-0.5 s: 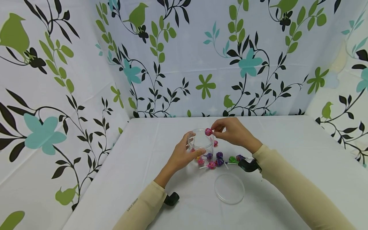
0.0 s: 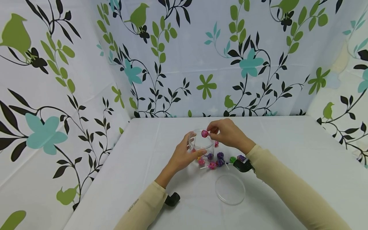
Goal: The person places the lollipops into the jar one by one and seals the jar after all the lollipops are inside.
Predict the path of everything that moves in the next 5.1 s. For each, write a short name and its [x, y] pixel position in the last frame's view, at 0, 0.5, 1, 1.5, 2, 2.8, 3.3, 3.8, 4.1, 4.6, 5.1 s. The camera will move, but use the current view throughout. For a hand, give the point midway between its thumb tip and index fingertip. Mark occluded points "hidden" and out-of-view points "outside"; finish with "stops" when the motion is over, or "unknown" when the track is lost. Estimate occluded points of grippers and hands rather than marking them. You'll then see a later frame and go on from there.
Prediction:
pink lollipop: [205, 134] [202, 139] [208, 152] stops
pink lollipop: [216, 144] [216, 144] [216, 144] [216, 144] [216, 144] [218, 144] [219, 143] [219, 139] [219, 135] [218, 130] [213, 127]
right hand: [205, 134] [202, 135] [201, 134] [211, 129] [214, 135] [214, 142] [219, 143] [219, 141] [219, 137] [218, 132] [214, 130]

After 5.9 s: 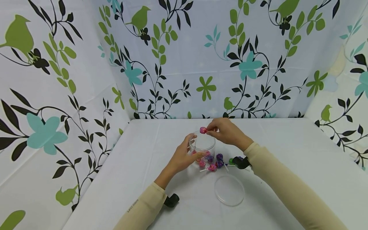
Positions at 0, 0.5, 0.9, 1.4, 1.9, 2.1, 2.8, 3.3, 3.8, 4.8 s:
pink lollipop: [203, 130] [199, 136] [202, 148] stops
purple lollipop: [240, 158] [240, 158] [240, 158] [240, 158] [240, 158] [240, 158] [240, 158] [240, 158] [241, 160] [236, 151]
right hand: [203, 133] [199, 138] [203, 133] [215, 134] [224, 140] [228, 142] [238, 149] [239, 155] [240, 160] [236, 153]

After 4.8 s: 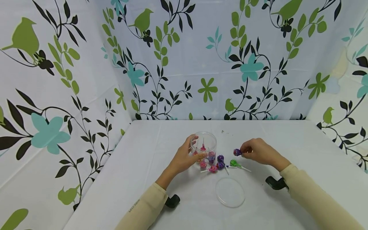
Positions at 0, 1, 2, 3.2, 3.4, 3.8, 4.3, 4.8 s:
purple lollipop: [237, 152] [227, 140] [210, 136] hidden hidden hidden hidden hidden
right hand: [237, 154] [228, 143] [212, 138] [204, 137] [208, 137] [219, 140] [227, 149] [231, 157]

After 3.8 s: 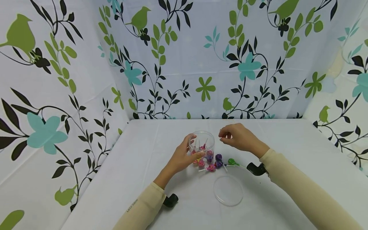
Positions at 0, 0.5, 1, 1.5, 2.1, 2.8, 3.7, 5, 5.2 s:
green lollipop: [231, 162] [231, 162] [231, 162] [231, 162] [231, 162] [229, 154] [224, 142] [206, 135] [205, 137]
right hand: [217, 139] [225, 148] [229, 156] [230, 161] [230, 164] [230, 155] [224, 143] [207, 137] [205, 137]

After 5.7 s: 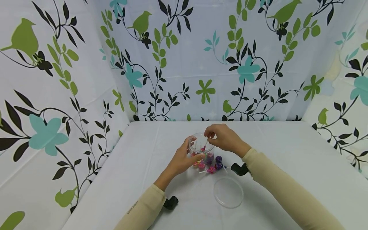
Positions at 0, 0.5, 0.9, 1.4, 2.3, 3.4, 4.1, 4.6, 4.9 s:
green lollipop: [206, 149] [206, 159] stops
purple lollipop: [219, 159] [219, 159] [219, 159] [219, 159] [219, 160] [222, 137] [210, 134] [201, 138] [200, 140]
right hand: [203, 139] [214, 141] [218, 150] [218, 158] [220, 162] [224, 139] [213, 136] [203, 139] [202, 141]

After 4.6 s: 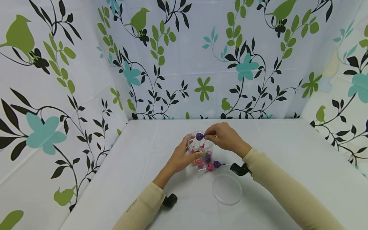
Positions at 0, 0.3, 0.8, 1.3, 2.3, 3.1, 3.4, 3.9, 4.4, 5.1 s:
purple lollipop: [217, 164] [217, 164] [217, 164] [217, 164] [217, 164] [217, 164] [217, 164] [217, 165] [217, 163] [221, 153]
right hand: [202, 138] [201, 139] [198, 139] [197, 141] [206, 137] [216, 156] [217, 160] [218, 164] [218, 163] [221, 155]

